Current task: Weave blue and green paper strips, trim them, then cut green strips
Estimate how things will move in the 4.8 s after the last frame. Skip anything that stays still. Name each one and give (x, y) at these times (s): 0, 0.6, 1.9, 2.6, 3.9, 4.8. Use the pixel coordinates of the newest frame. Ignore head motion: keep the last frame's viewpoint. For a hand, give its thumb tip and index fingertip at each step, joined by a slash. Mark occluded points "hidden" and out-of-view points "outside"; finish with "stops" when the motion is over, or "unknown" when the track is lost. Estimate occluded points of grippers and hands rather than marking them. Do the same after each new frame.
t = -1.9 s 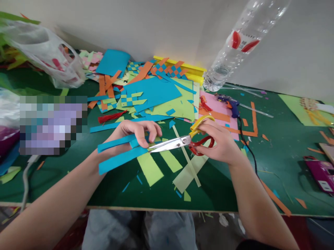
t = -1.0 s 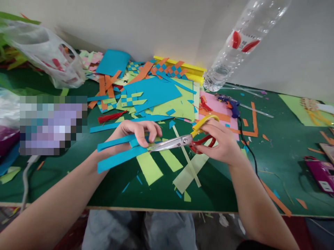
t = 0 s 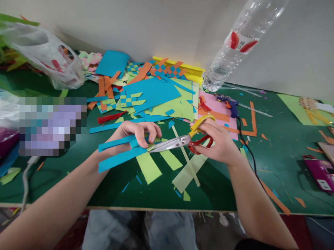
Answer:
scissors with yellow and red handles: (185, 140) (184, 141) (184, 143) (183, 145) (183, 145) (207, 111)
woven blue and green paper strips: (140, 146) (142, 148) (141, 149) (141, 150) (142, 150) (146, 123)
left hand: (140, 148)/(141, 150) (143, 150)/(143, 153) (146, 151)/(142, 155) (147, 152)/(139, 155) (146, 154)/(142, 156) (155, 128)/(150, 125)
right hand: (193, 143)/(192, 131) (193, 143)/(193, 132) (193, 147)/(192, 135) (193, 150)/(189, 136) (193, 148)/(190, 137) (208, 123)/(212, 113)

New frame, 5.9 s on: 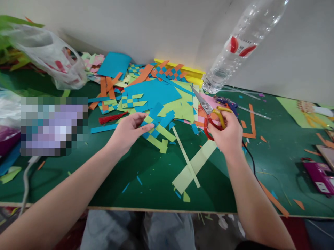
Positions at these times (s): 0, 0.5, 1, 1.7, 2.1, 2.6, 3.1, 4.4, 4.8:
scissors with yellow and red handles: (210, 112) (208, 112) (208, 112) (208, 111) (208, 111) (202, 121) (185, 137) (185, 135) (188, 126)
woven blue and green paper strips: (153, 126) (151, 125) (154, 128) (151, 126) (152, 118) (152, 123) (151, 124) (154, 123) (160, 115)
left hand: (155, 125)/(151, 117) (151, 121)/(149, 112) (154, 124)/(152, 122) (149, 118)/(147, 116) (148, 119)/(143, 111) (146, 126)/(143, 105) (148, 122)/(142, 109) (149, 121)/(145, 112) (147, 113)/(150, 119)
right hand: (210, 124)/(215, 114) (209, 124)/(213, 114) (209, 124)/(213, 115) (209, 124)/(213, 114) (209, 124)/(213, 114) (198, 135)/(201, 119) (193, 147)/(189, 130) (193, 143)/(190, 130) (195, 134)/(195, 123)

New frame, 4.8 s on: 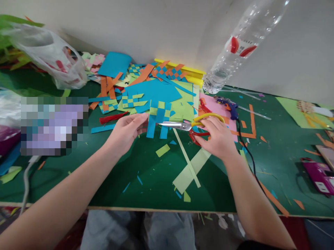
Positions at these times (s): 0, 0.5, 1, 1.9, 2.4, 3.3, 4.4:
scissors with yellow and red handles: (188, 126) (187, 128) (186, 130) (186, 129) (186, 129) (203, 116) (186, 129)
woven blue and green paper strips: (160, 115) (159, 116) (158, 116) (159, 117) (159, 118) (150, 108) (156, 114)
left hand: (147, 113)/(151, 119) (151, 119)/(151, 120) (153, 122)/(149, 120) (154, 123)/(150, 121) (153, 124)/(152, 122) (142, 114)/(139, 110) (148, 119)/(146, 113)
right hand: (195, 134)/(195, 123) (195, 136)/(194, 124) (194, 138)/(193, 124) (194, 134)/(193, 123) (195, 134)/(193, 124) (208, 124)/(213, 116) (192, 137)/(193, 123)

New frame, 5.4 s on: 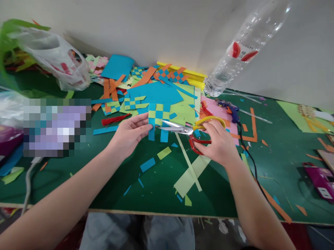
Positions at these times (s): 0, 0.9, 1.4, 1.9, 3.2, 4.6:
scissors with yellow and red handles: (190, 131) (188, 132) (188, 132) (202, 122) (211, 115) (205, 118)
woven blue and green paper strips: (159, 116) (164, 117) (164, 117) (162, 116) (163, 123) (149, 116)
left hand: (153, 126)/(150, 114) (156, 128)/(156, 114) (157, 129)/(155, 115) (153, 125)/(151, 114) (153, 124)/(150, 120) (146, 119)/(139, 115)
right hand: (195, 140)/(197, 126) (194, 140)/(197, 128) (195, 138)/(196, 129) (204, 131)/(209, 123) (212, 127)/(220, 118) (200, 131)/(213, 119)

